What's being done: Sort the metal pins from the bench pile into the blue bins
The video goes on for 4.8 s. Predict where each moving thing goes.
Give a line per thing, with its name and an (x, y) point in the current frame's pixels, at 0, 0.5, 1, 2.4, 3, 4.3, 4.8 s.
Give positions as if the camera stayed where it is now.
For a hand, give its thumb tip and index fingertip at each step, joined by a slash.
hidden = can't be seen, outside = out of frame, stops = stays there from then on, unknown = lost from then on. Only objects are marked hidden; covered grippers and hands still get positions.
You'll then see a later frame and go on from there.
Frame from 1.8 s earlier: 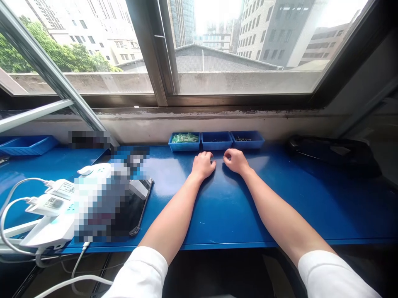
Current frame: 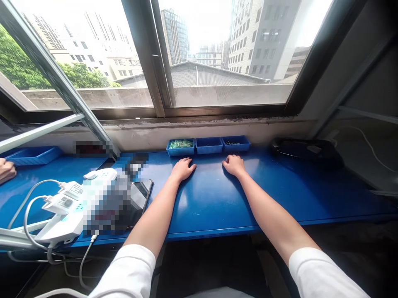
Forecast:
blue plastic bin: (181, 148) (181, 148) (181, 148) (181, 148) (181, 147) (180, 166) (209, 160)
bunch of green packets: (181, 144) (181, 144) (181, 144) (181, 144) (181, 144) (180, 163) (209, 157)
left hand: (195, 164)/(192, 159) (194, 166)/(193, 162) (193, 167)/(193, 162) (189, 159)/(187, 149) (187, 158)/(184, 148) (167, 163)/(168, 159) (198, 158)/(195, 154)
right hand: (224, 161)/(227, 163) (225, 164)/(225, 166) (222, 165)/(220, 162) (219, 162)/(220, 163) (219, 162)/(220, 163) (217, 161)/(218, 162) (219, 152)/(223, 158)

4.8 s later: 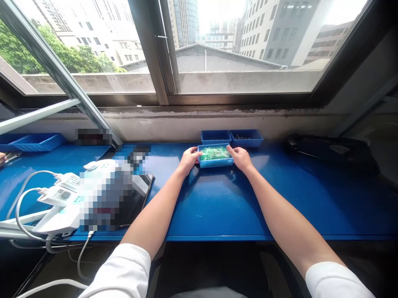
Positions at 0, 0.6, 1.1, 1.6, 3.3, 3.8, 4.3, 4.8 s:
blue plastic bin: (215, 156) (215, 152) (215, 152) (214, 152) (213, 136) (199, 135) (200, 143) (176, 142)
bunch of green packets: (215, 153) (215, 152) (215, 157) (215, 169) (216, 174) stops
left hand: (203, 153)/(200, 148) (202, 155)/(197, 149) (199, 163)/(197, 159) (196, 164)/(194, 161) (199, 152)/(201, 142) (194, 147)/(193, 145) (187, 144)/(188, 141) (166, 153)/(167, 147)
right hand: (227, 147)/(231, 155) (223, 156)/(231, 155) (226, 164)/(228, 158) (234, 166)/(231, 163) (225, 148)/(225, 145) (218, 152)/(219, 140) (220, 151)/(218, 135) (226, 155)/(227, 142)

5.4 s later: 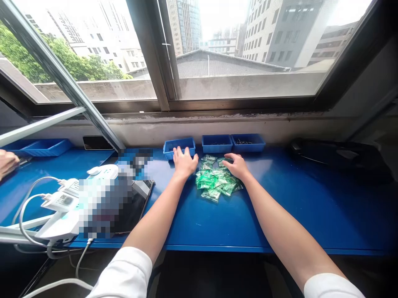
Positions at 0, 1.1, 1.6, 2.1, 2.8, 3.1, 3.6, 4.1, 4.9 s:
blue plastic bin: (217, 144) (217, 143) (214, 142) (217, 152) (221, 152) (223, 152) (215, 157) (214, 157) (211, 158)
small batch of metal pins: hidden hidden hidden (223, 156) (227, 157) (228, 157) (220, 162) (219, 163) (215, 168)
left hand: (195, 155)/(187, 148) (212, 151)/(213, 147) (208, 146)/(210, 146) (209, 158)/(213, 159) (213, 171)/(212, 163) (202, 163)/(200, 167) (199, 160)/(194, 161) (198, 163)/(193, 166) (196, 168)/(189, 168)
right hand: (224, 162)/(223, 157) (217, 164)/(217, 158) (227, 152)/(225, 158) (227, 151)/(229, 150) unknown

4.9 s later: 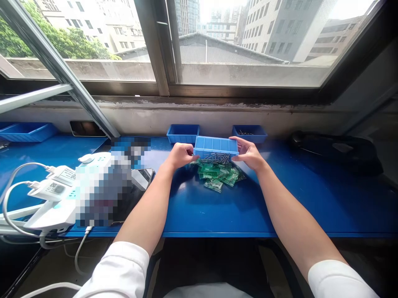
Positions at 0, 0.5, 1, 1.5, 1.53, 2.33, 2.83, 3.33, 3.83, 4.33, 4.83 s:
blue plastic bin: (216, 147) (216, 148) (217, 149) (227, 135) (228, 134) (214, 138) (213, 132) (217, 131) stops
left hand: (199, 157)/(191, 158) (197, 156)/(193, 157) (200, 158)/(193, 158) (199, 151)/(196, 153) (201, 151)/(198, 152) (204, 146)/(203, 140) (192, 148)/(190, 143) (195, 151)/(197, 151) (214, 168)/(211, 150) (211, 177)/(212, 151) (213, 165)/(211, 155)
right hand: (232, 160)/(229, 139) (234, 160)/(229, 139) (233, 158)/(230, 140) (236, 147)/(241, 135) (237, 145)/(241, 135) (225, 147)/(226, 143) (224, 137)/(227, 136) (222, 145)/(221, 143) (215, 166)/(215, 151) (210, 163)/(209, 152) (219, 159)/(212, 151)

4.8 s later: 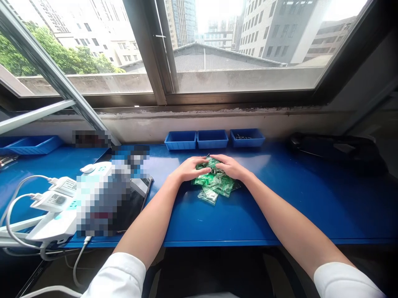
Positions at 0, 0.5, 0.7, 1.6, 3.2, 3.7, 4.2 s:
blue plastic bin: (247, 137) (247, 137) (247, 138) (251, 145) (214, 151) (217, 155) (216, 153)
large batch of metal pins: (244, 137) (244, 137) (240, 136) (242, 145) (214, 153) (217, 155) (217, 156)
left hand: (210, 170)/(209, 161) (206, 159)/(204, 157) (204, 157)/(203, 156) (209, 187)/(211, 158) (199, 156)/(199, 155) (203, 157)/(206, 150) unknown
right hand: (216, 165)/(209, 156) (238, 149)/(243, 137) (238, 150)/(245, 138) (239, 152)/(243, 148) unknown

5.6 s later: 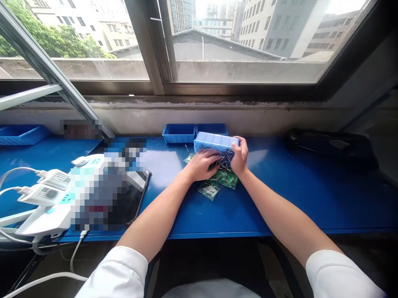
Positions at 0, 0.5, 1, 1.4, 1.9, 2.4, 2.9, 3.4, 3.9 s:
blue plastic bin: (216, 144) (217, 143) (218, 141) (220, 142) (221, 138) (253, 139) (254, 137) (249, 132) (249, 132)
large batch of metal pins: (224, 160) (221, 160) (216, 160) stops
left hand: (218, 166)/(223, 159) (217, 167)/(221, 152) (203, 162)/(213, 150) (186, 144)/(192, 141) (200, 155)/(201, 149) (199, 153)/(200, 149) (199, 153)/(200, 149) (197, 151)/(197, 148) (197, 151)/(197, 147)
right hand: (234, 144)/(233, 140) (233, 145)/(233, 139) (236, 144)/(236, 138) (237, 143)/(238, 137) (233, 147)/(239, 137) (282, 128)/(270, 132) (262, 138)/(276, 132) (236, 148)/(246, 133) (234, 145)/(247, 132)

